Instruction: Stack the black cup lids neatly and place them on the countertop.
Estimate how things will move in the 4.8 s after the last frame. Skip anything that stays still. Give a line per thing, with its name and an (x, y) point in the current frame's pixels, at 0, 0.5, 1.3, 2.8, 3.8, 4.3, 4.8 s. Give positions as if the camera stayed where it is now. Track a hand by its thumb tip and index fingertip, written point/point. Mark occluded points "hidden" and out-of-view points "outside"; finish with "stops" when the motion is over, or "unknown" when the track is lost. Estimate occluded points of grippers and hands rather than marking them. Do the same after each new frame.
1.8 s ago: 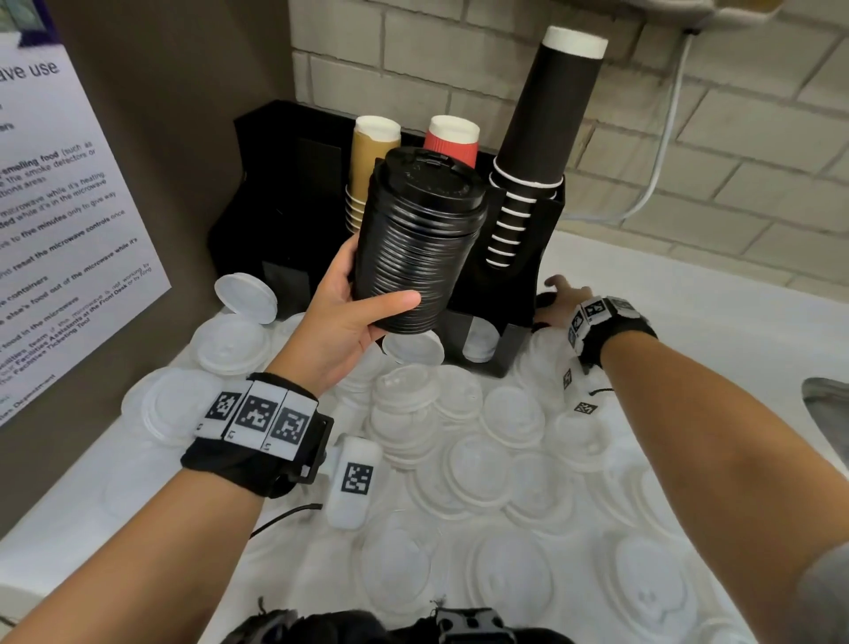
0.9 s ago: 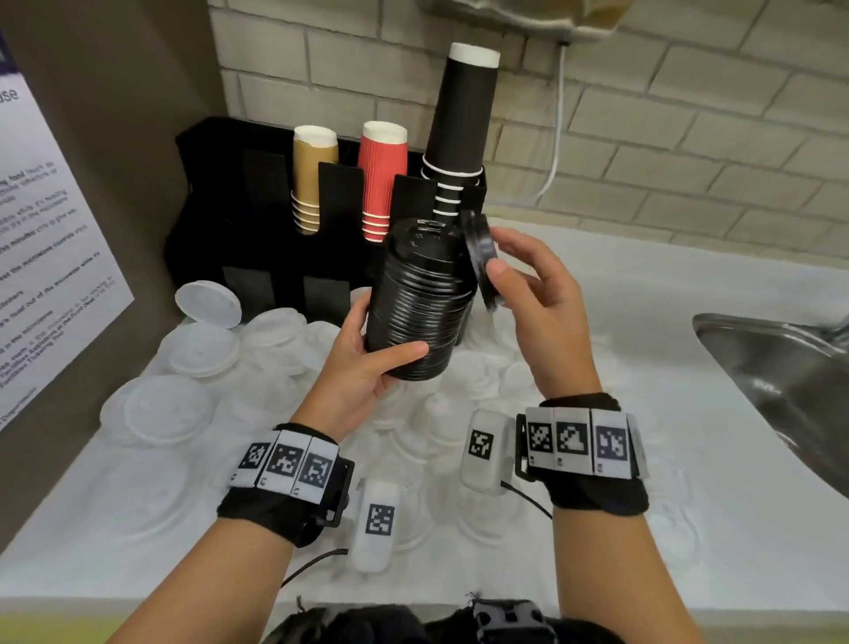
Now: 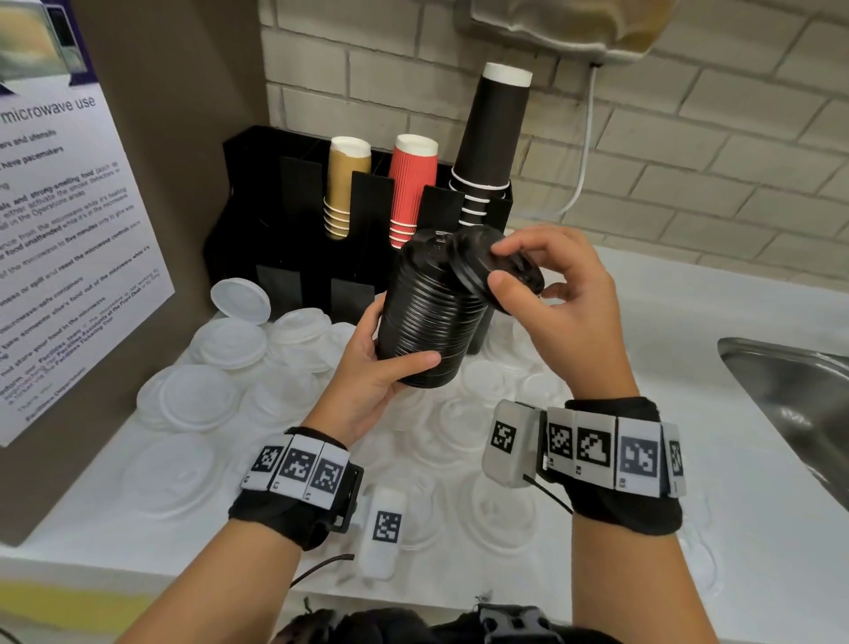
stack of black cup lids: (431, 312) (444, 316) (420, 302) (212, 126) (185, 135) (197, 137) (184, 129)
single black cup lid: (495, 267) (471, 260) hidden hidden hidden hidden hidden
left hand: (435, 364)/(411, 294) (445, 370)/(424, 302) (424, 356)/(399, 289) (210, 194)/(189, 133) (188, 206)/(166, 145) (201, 212)/(177, 153) (191, 204)/(166, 142)
right hand: (493, 273)/(499, 247) (468, 260)/(467, 242) (434, 250)/(433, 236) (235, 471)/(203, 415) (214, 411)/(176, 394) (206, 415)/(168, 385) (198, 403)/(171, 372)

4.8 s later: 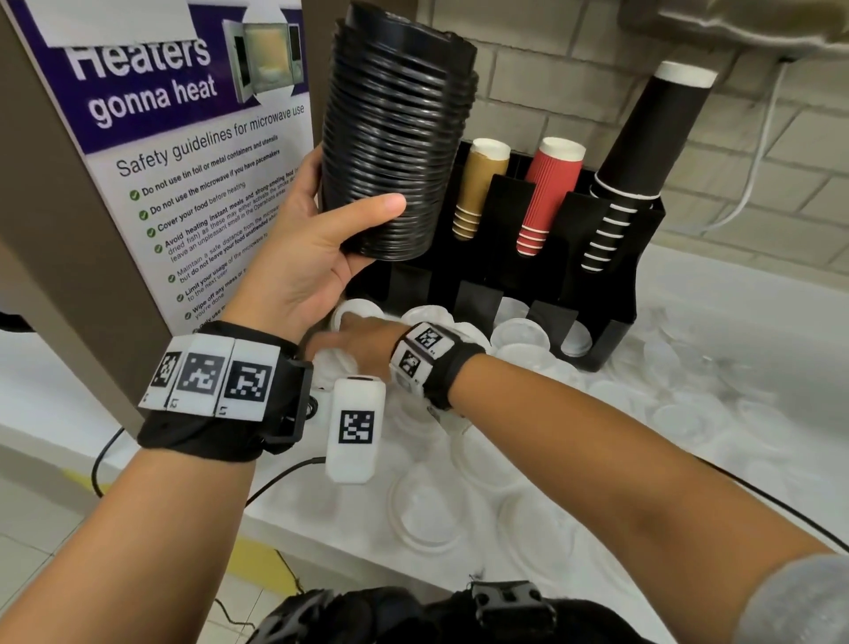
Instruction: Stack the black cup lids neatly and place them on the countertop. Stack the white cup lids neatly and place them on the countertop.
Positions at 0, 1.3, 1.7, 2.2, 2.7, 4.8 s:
stack of black cup lids: (395, 135) (433, 246) (411, 273) (351, 372) (326, 385) (292, 369)
left hand: (398, 207)/(367, 146) (450, 299)/(372, 204) (425, 302)/(386, 206) (354, 369)/(334, 317) (332, 371)/(330, 317) (475, 320)/(477, 299)
right hand: (334, 384)/(312, 353) (451, 312)/(462, 240) (429, 342)/(416, 265) (388, 404)/(358, 348) (340, 430)/(336, 363) (511, 286)/(516, 279)

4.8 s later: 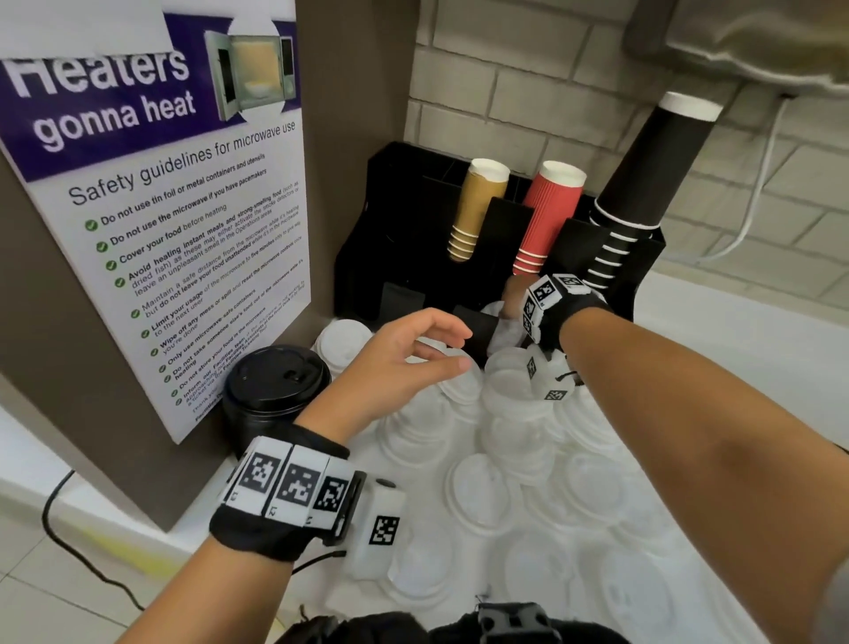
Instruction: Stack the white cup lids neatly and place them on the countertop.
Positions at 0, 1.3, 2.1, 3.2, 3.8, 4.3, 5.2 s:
stack of white cup lids: hidden (438, 390) (393, 337) (446, 363) (374, 314) stops
white cup lid: (418, 563) hidden (441, 572) (467, 373) hidden hidden hidden
left hand: (470, 357)/(473, 334) (426, 329)/(464, 324) (390, 289)/(410, 285) (448, 316)/(470, 298) (374, 274)/(384, 253) stops
right hand: (505, 310)/(510, 303) (436, 410)/(449, 336) (431, 594)/(387, 509) (447, 399)/(470, 314) (419, 462)/(374, 416) (446, 458)/(384, 396) (450, 460)/(412, 390)

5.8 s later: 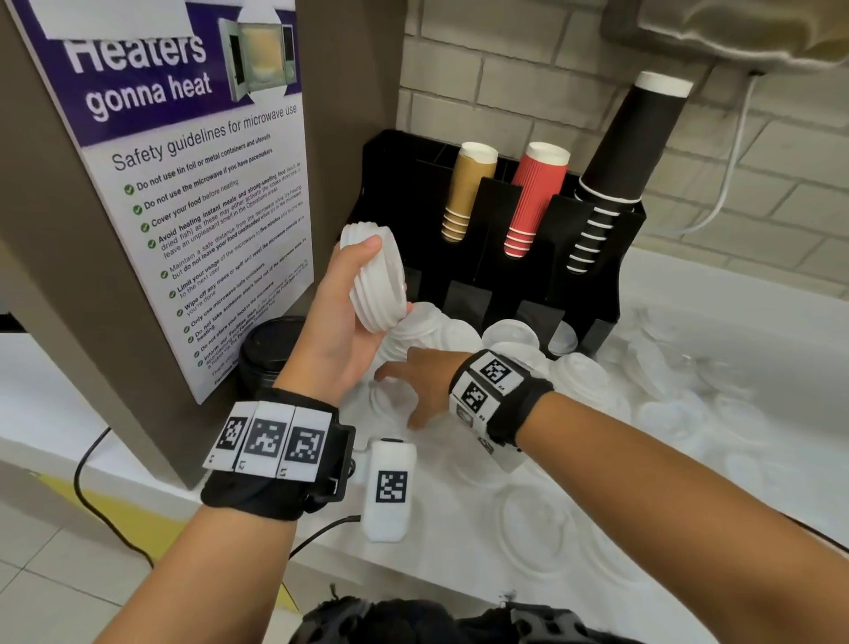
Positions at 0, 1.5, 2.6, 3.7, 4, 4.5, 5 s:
stack of white cup lids: (375, 277) (367, 270) (322, 241) (314, 239) (324, 240) (326, 244) (314, 248)
left hand: (381, 243)/(390, 233) (369, 228)/(378, 223) (319, 197)/(333, 188) (311, 196)/(322, 183) (320, 194)/(332, 188) (323, 199)/(335, 190) (309, 203)/(321, 195)
right hand: (410, 427)/(377, 375) (435, 272)/(429, 250) (362, 303)/(365, 294) (356, 353)/(334, 313) (362, 345)/(326, 308) (349, 339)/(334, 311) (343, 326)/(336, 286)

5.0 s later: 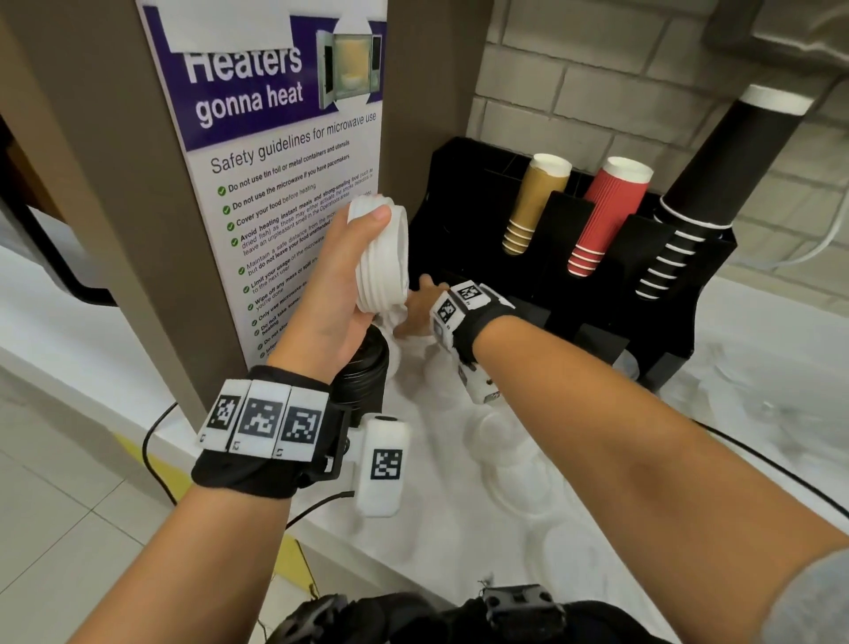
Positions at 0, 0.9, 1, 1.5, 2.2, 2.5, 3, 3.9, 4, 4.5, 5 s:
stack of white cup lids: (381, 255) (456, 294) (454, 294) (431, 270) (413, 267) (407, 269) (386, 267) (391, 265) (391, 265) (450, 291) (498, 318)
white cup lid: (393, 319) (483, 296) (479, 296) hidden hidden hidden hidden hidden hidden hidden hidden
white cup lid: hidden hidden hidden (452, 356) (456, 357) (426, 411) (427, 430) stops
white cup lid: hidden hidden hidden hidden hidden hidden (456, 364) (445, 375) (442, 371) (508, 290) (526, 321)
left hand: (382, 211)/(392, 203) (466, 255)/(471, 240) (464, 254)/(467, 239) (442, 235)/(441, 221) (420, 233)/(420, 220) (415, 238)/(412, 219) (393, 230)/(395, 217) (396, 230)/(400, 214) (398, 228)/(400, 214) (461, 257)/(463, 236) (508, 291)/(507, 260)
right hand: (394, 329)/(391, 289) (473, 309)/(481, 238) (469, 308)/(479, 241) (446, 364)/(435, 318) (481, 395)/(431, 338) (461, 463)/(389, 375) (459, 387)/(452, 336) (438, 404)/(439, 336) (440, 392)/(438, 332) (507, 299)/(521, 241) (523, 334)/(535, 269)

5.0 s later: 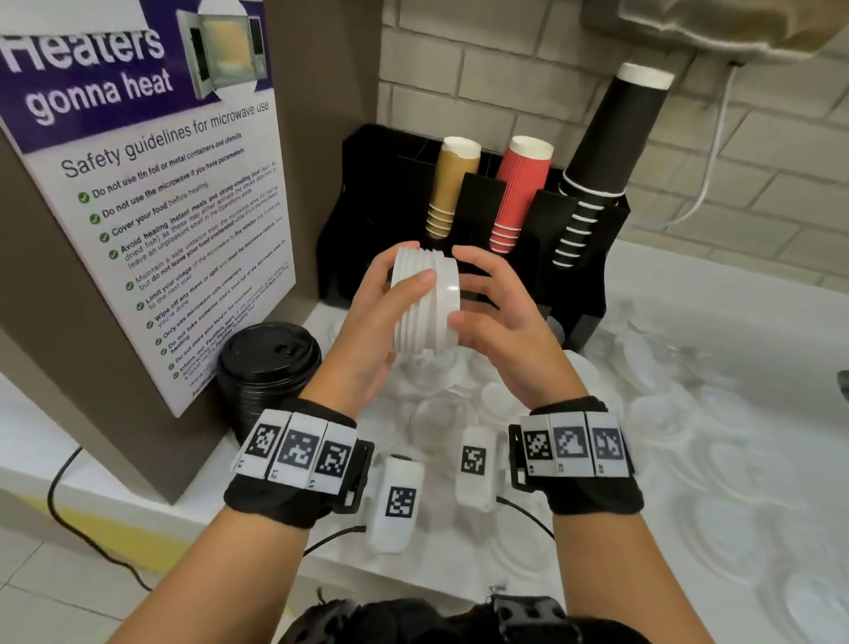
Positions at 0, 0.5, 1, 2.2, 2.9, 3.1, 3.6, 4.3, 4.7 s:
stack of white cup lids: (423, 301) (344, 262) (302, 250) (401, 266) (391, 275) (392, 277) (415, 303) (446, 309) (413, 276)
white cup lid: hidden hidden (397, 349) (467, 315) hidden hidden hidden hidden hidden
white cup lid: hidden hidden hidden (470, 449) (462, 438) (463, 452) (493, 318) (473, 308) hidden
left hand: (427, 274)/(425, 244) (359, 236)/(345, 207) (305, 216)/(306, 194) (410, 245)/(410, 214) (400, 251)/(398, 224) (399, 253)/(397, 223) (429, 276)/(422, 251) (457, 285)/(455, 261) (421, 253)/(417, 229)
right hand: (448, 314)/(452, 250) (378, 364)/(377, 340) (403, 388)/(380, 327) (464, 331)/(470, 273) (451, 469)/(444, 398) (484, 487)/(446, 414) (477, 356)/(501, 281) (454, 342)/(477, 264) (451, 344)/(453, 334)

